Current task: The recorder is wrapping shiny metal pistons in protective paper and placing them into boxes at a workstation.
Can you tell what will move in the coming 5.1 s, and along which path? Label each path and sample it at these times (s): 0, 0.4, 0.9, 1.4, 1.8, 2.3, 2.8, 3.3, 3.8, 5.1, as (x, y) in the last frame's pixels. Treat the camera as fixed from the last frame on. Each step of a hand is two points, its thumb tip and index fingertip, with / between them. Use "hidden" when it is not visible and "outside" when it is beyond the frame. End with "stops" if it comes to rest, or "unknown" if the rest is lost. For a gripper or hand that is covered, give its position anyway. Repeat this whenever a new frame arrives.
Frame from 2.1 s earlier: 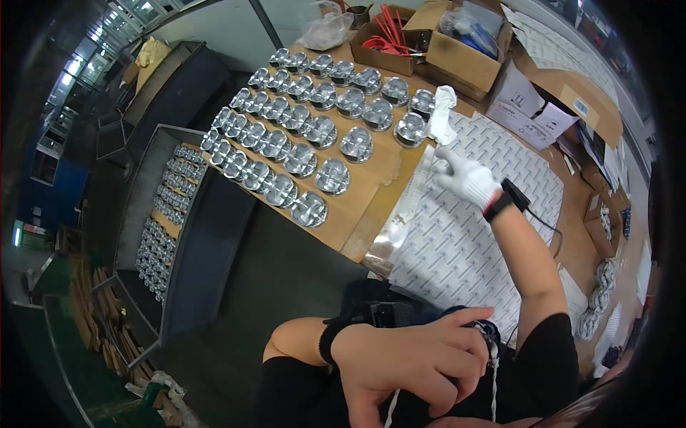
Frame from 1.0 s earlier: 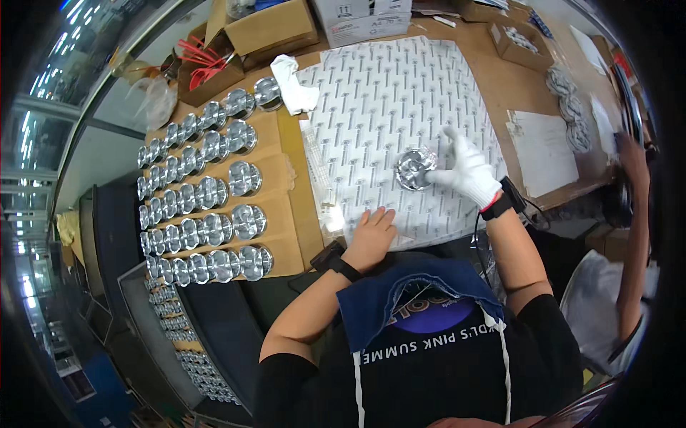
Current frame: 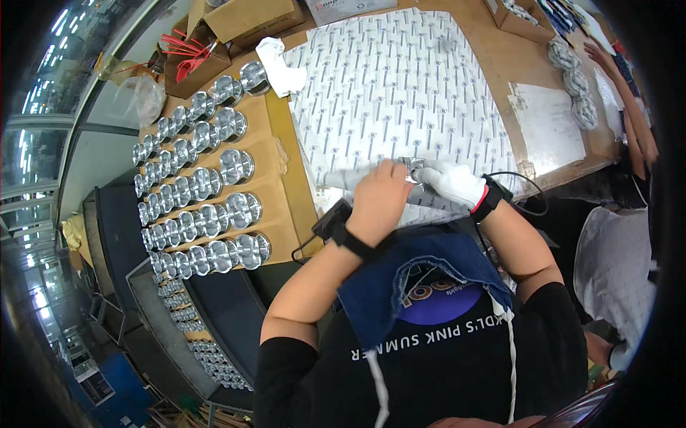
shiny metal piston: (411, 171) (409, 153) (401, 134) (398, 140) (378, 121) (397, 122) (389, 115) (410, 146) (404, 151) (478, 44)
printed wrapping paper sheet: (394, 123) (392, 122) (392, 115) (391, 127) (378, 126) (393, 128) (379, 122) (408, 148) (403, 153) (478, 43)
left hand: (404, 192)/(398, 179) (403, 141)/(385, 126) (400, 157)/(387, 111) (392, 169)/(388, 120) (381, 158)/(368, 101) (408, 162)/(399, 129) (386, 135)/(364, 99) (397, 153)/(386, 121) (393, 158)/(397, 133) (392, 222)/(389, 195)
right hand: (420, 180)/(423, 178) (422, 150)/(420, 142) (404, 160)/(397, 117) (411, 161)/(402, 125) (406, 129)/(398, 100) (400, 137)/(401, 100) (393, 140)/(397, 95) (405, 178)/(400, 138) (405, 160)/(404, 132) (284, 84)/(277, 67)

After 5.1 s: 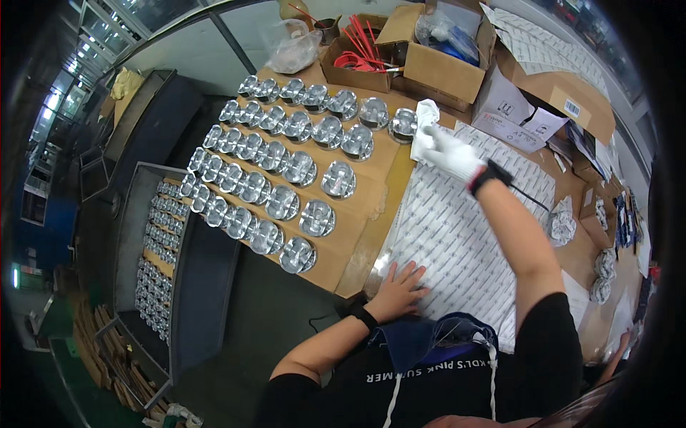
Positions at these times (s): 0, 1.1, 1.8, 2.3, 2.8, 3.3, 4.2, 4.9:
shiny metal piston: (404, 125) (471, 271) (459, 285) (467, 285) (461, 252) (468, 263) (462, 251) (457, 257)
printed wrapping paper sheet: (466, 241) (471, 232) (471, 229) (476, 231) (472, 235) (471, 245) (462, 257) (468, 282)
left hand: (412, 311)/(426, 291) (424, 300)/(430, 294) (438, 306)/(436, 303) (465, 267)/(462, 251) (465, 231)/(451, 220) (448, 276)/(465, 240) (452, 272)/(464, 234) (442, 263)/(469, 240)
right hand: (428, 154)/(429, 134) (463, 282)/(485, 259) (463, 288)/(462, 287) (471, 287)/(474, 276) (449, 277)/(473, 248) (460, 269)/(484, 244) (475, 286)/(483, 266) (519, 342)/(525, 333)

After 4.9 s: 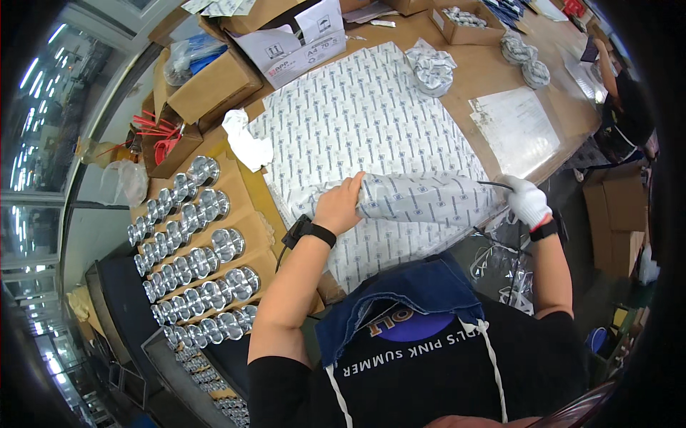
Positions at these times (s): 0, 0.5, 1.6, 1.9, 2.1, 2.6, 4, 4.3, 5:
shiny metal piston: (362, 198) (359, 196) (373, 186) (383, 155) (344, 188) (365, 198) (470, 84) (449, 58) (466, 58)
printed wrapping paper sheet: (402, 199) (402, 193) (373, 186) (383, 155) (344, 188) (365, 198) (470, 84) (449, 58) (466, 58)
left hand: (361, 211)/(361, 173) (361, 214)/(356, 173) (392, 212)/(376, 181) (367, 208)/(327, 172) (312, 213)/(331, 166) (339, 212)/(329, 175) (359, 282)/(351, 271) (379, 294)/(370, 281) unknown
right hand: (502, 194)/(500, 180) (490, 218)/(517, 172) (382, 214)/(375, 154) (379, 185)/(396, 128) (354, 218)/(366, 149) (370, 227)/(376, 171) (473, 74)/(479, 67) (448, 45)/(455, 22) (542, 284)/(533, 285)

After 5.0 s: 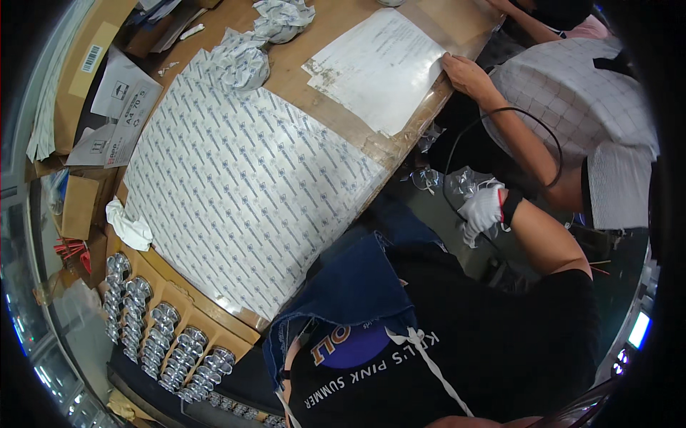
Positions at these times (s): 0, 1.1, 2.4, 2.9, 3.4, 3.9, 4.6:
right hand: (470, 239)/(462, 239) (485, 300)/(484, 306) (335, 119)/(320, 126) (278, 162)/(272, 154) (298, 217)/(279, 194) (333, 125)/(318, 107) (201, 331)/(193, 334)

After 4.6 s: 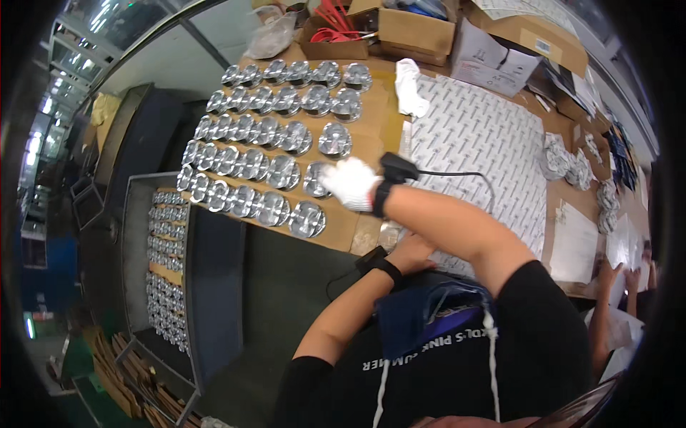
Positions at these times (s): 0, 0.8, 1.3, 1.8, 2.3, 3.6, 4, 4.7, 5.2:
shiny metal piston: (318, 180) (491, 231) (491, 233) (490, 236) (489, 223) (486, 215) (487, 188) (549, 191) (512, 204)
printed wrapping paper sheet: (477, 171) (477, 171) (477, 171) (477, 185) (467, 183) (470, 198) (474, 189) (533, 192) (500, 204)
left hand: (434, 267)/(443, 237) (422, 267)/(439, 254) (426, 265)/(438, 254) (465, 259)/(468, 253) (484, 231)/(484, 210) (468, 234)/(485, 200) (471, 200)/(493, 157) (509, 209)/(501, 177) (502, 193)/(495, 190)
right hand: (342, 189)/(330, 181) (488, 250)/(492, 235) (488, 246)/(489, 230) (494, 237)/(487, 239) (497, 234)/(493, 227) (490, 237)/(494, 206) (497, 216)/(505, 186) (536, 205)/(559, 183) (524, 214)/(528, 189)

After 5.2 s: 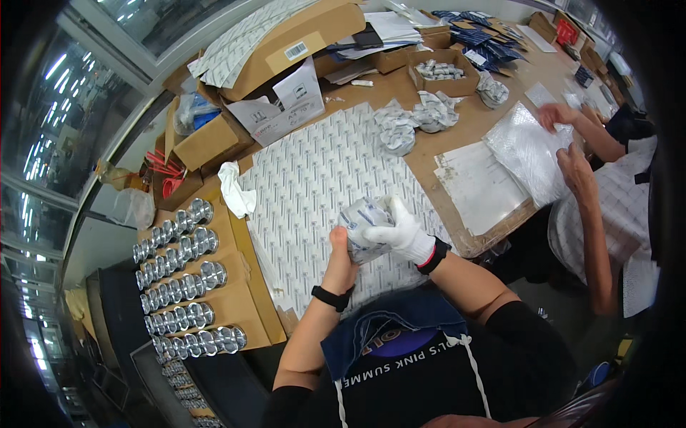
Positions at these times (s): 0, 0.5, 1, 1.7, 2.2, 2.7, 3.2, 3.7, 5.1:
shiny metal piston: (396, 133) (396, 133) (396, 133) (399, 125) (421, 129) (421, 128) (420, 129) (413, 129) (417, 134)
shiny metal piston: (363, 228) (367, 244) (413, 219) (476, 137) (471, 125) stops
printed wrapping paper sheet: (396, 131) (396, 131) (396, 131) (399, 123) (421, 128) (421, 127) (420, 127) (413, 127) (417, 132)
printed wrapping paper sheet: (363, 228) (367, 244) (412, 219) (476, 138) (471, 125) stops
small paper-wrapped pins: hidden hidden hidden hidden hidden (439, 73) (427, 73) (425, 58) hidden
left hand: (342, 230)/(349, 221) (362, 249)/(355, 231) (368, 235)/(347, 214) (416, 144)/(402, 118) (432, 148)/(425, 127) (435, 147)/(427, 125) (435, 147)/(427, 124) (407, 118)/(380, 95) (422, 159)/(416, 125)
right hand: (368, 237)/(371, 201) (372, 257)/(372, 223) (419, 220)/(414, 208) (480, 138)/(481, 122) (442, 73)/(446, 67) (429, 81)/(433, 72) (425, 76)/(424, 71) (425, 66)/(424, 63) (467, 116)/(470, 102)

